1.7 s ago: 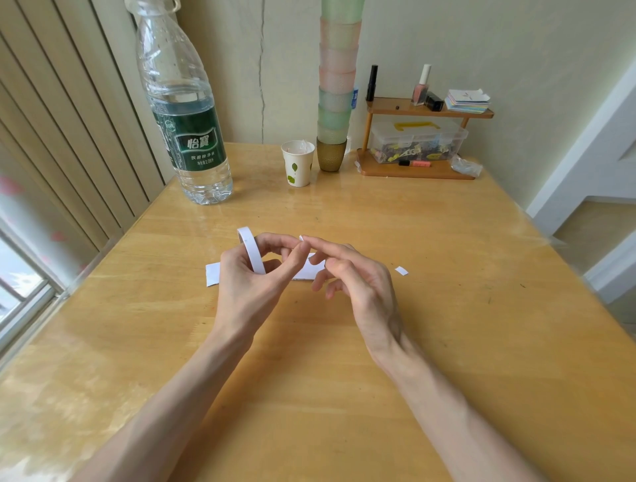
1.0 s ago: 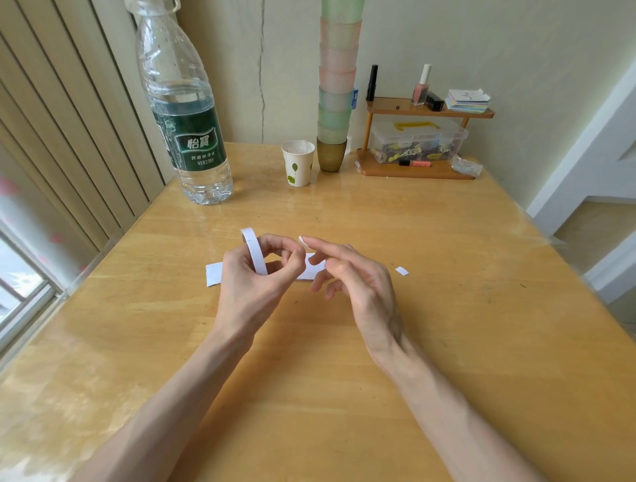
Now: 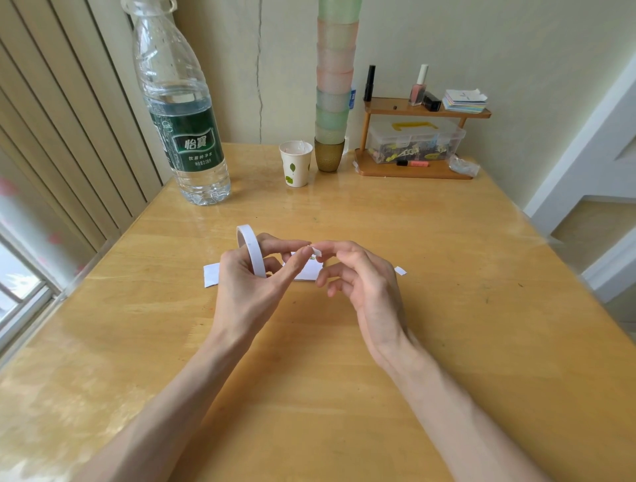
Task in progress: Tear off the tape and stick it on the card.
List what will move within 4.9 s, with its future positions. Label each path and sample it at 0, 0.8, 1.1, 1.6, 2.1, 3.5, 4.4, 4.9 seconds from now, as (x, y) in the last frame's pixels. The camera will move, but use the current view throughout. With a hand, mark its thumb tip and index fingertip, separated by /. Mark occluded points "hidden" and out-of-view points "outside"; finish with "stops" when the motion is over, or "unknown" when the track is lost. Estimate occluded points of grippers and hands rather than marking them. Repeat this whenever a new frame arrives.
white tape roll: (250, 251) (228, 249) (238, 250) (272, 279) (275, 256) (280, 261) stops
small piece of double-sided tape: (316, 251) (290, 240) (303, 247) (325, 242) (331, 249) (335, 243) stops
left hand: (308, 249)/(307, 249) (283, 244)/(282, 248) (294, 248)/(295, 249) (285, 234)/(317, 248) (300, 243)/(310, 278) (312, 252)/(336, 266) (319, 263)/(337, 246) (320, 262)/(338, 246)
right hand: (344, 255)/(312, 254) (296, 284)/(289, 238) (299, 281)/(309, 228) (345, 239)/(346, 248) (332, 259)/(333, 257) (340, 252)/(338, 253) stops

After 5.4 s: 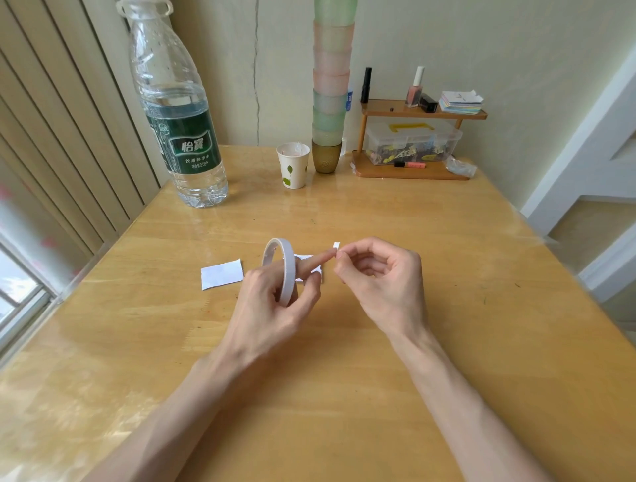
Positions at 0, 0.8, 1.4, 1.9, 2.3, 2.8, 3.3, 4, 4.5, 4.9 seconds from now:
white tape roll: (281, 269) (280, 265) (280, 266) (282, 268) (273, 263) (268, 262) (270, 264) (260, 259) (260, 258) (241, 253)
small piece of double-sided tape: (336, 245) (336, 250) (335, 245) (337, 246) (331, 247) (324, 245) (327, 247) (313, 241) (314, 240) (292, 230)
small white tape backing strip: hidden hidden hidden hidden (336, 248) (342, 251) (385, 272) (399, 267) (392, 267) (400, 268)
left hand: (312, 270)/(333, 249) (309, 267)/(333, 252) (310, 267)/(333, 245) (315, 269)/(334, 247) (305, 265)/(329, 253) (300, 262)/(321, 250) (302, 267)/(322, 252) (292, 262)/(311, 247) (291, 262)/(310, 247) (272, 253)/(289, 236)
right hand: (338, 259)/(338, 260) (336, 252)/(337, 257) (336, 253)/(340, 253) (338, 255)/(339, 255) (339, 260)/(344, 261) (349, 258)/(351, 262) (400, 272)/(394, 277) (411, 272)/(406, 265) (395, 264)/(411, 266) (324, 278)/(325, 259)

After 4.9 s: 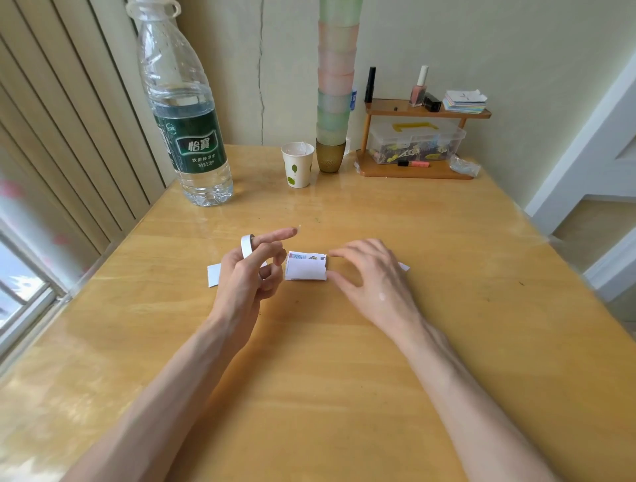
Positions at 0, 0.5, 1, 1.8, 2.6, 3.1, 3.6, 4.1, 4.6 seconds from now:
white tape roll: (247, 250) (247, 250) (264, 254) (273, 262) (288, 267) (290, 269) (287, 268) (272, 265) (275, 270)
small piece of double-sided tape: (298, 228) (297, 229) (316, 243) (325, 255) (336, 256) (335, 256) (334, 260) (332, 271) (331, 298)
cartoon-printed card with white back: (306, 269) (315, 254) (333, 302) stops
left hand: (278, 250)/(295, 234) (276, 251)/(293, 236) (296, 254)/(313, 252) (305, 261)/(322, 260) (316, 271)/(332, 254) (317, 276)/(330, 255) (315, 277)/(321, 279) (303, 274)/(292, 288) (310, 292)/(294, 294)
right hand: (329, 275)/(330, 257) (333, 256)/(330, 260) (337, 290)/(337, 285) (336, 265)/(330, 259) (340, 257)/(342, 259) (342, 258)/(342, 257) (346, 260)/(337, 258) (347, 271)/(338, 279) (343, 292)/(339, 305)

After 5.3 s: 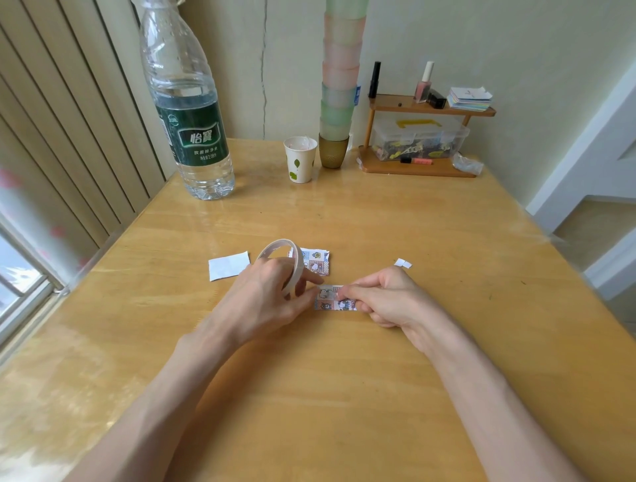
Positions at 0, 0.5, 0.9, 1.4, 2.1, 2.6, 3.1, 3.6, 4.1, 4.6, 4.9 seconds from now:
white tape roll: (282, 263) (289, 274) (286, 272) (289, 275) (294, 274) (292, 275) (292, 275) (291, 276) (292, 276) (289, 273) (265, 255)
left hand: (318, 288)/(322, 284) (307, 302)/(315, 303) (307, 298)/(316, 300) (312, 301)/(315, 302) (312, 303)/(309, 301) (312, 303)/(313, 300) (312, 303)/(318, 300) (312, 304)/(328, 300) (312, 303)/(324, 302) (312, 300)/(336, 293) (297, 278)/(314, 276)
right hand: (344, 294)/(339, 299) (341, 294)/(339, 300) (341, 294)/(340, 302) (351, 290)/(340, 301) (349, 282)/(341, 300) (349, 276)/(344, 299) (351, 277)/(349, 274) (333, 284)/(336, 278) (339, 287)/(335, 279) (332, 291)/(334, 278) (333, 291)/(334, 278)

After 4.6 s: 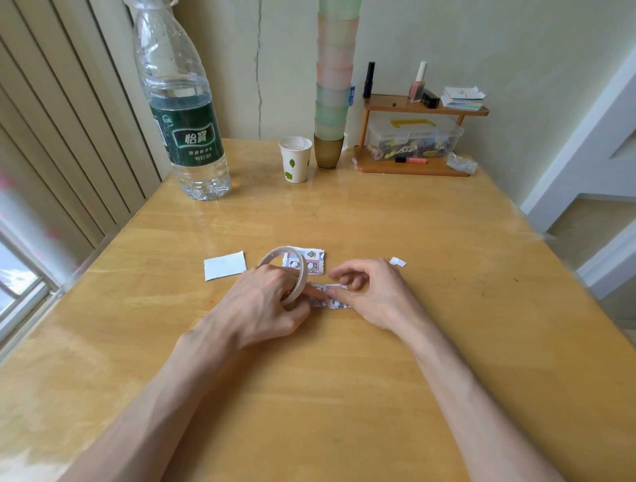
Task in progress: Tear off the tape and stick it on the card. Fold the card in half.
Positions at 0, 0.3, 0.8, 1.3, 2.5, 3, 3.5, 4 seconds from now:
white tape roll: (283, 272) (260, 254) (277, 270) (276, 269) (266, 269) (266, 264) (251, 257) (254, 259)
cartoon-printed card with white back: (330, 296) (329, 297) (333, 295) (332, 296) (325, 299) (326, 299) (328, 310) (328, 310)
white paper card: hidden hidden hidden hidden (309, 258) (340, 256) (330, 291) (326, 296)
left hand: (306, 298)/(331, 291) (292, 277)/(308, 274) (330, 298)/(318, 287) (330, 298)/(315, 283) (314, 312)/(302, 294) (312, 305)/(300, 287) (297, 279)/(288, 278) (298, 282)/(290, 280)
right hand: (327, 290)/(329, 276) (328, 290)/(329, 276) (337, 273)/(332, 271) (328, 276)/(332, 267) (333, 256)/(332, 263) (357, 255)/(351, 252) (340, 276)/(340, 277) (336, 282)/(335, 281)

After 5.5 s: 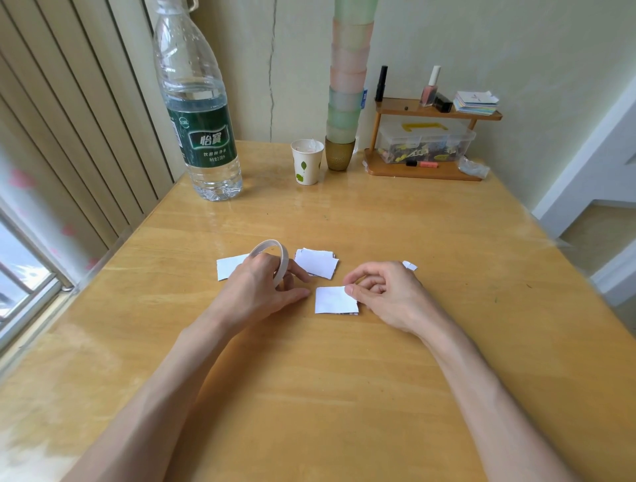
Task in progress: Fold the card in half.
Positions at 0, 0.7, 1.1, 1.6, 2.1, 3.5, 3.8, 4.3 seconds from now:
white tape roll: (269, 262) (285, 271) (285, 271) (285, 270) (283, 269) (283, 258) stops
white paper card: (336, 299) (337, 300) (336, 301) (335, 301) (338, 301) (330, 267) stops
left hand: (306, 291)/(305, 282) (328, 299)/(321, 297) (326, 299)/(320, 295) (326, 299)/(321, 292) (332, 300)/(318, 282) (327, 262)/(314, 278) (327, 260)/(315, 280) (323, 259)/(314, 277)
right hand: (348, 286)/(346, 286) (348, 285)/(345, 284) (337, 299)/(343, 286) (331, 289)/(338, 284) (335, 308)/(343, 293) (334, 263)/(343, 278) (334, 262)/(341, 281) (338, 257)/(340, 265)

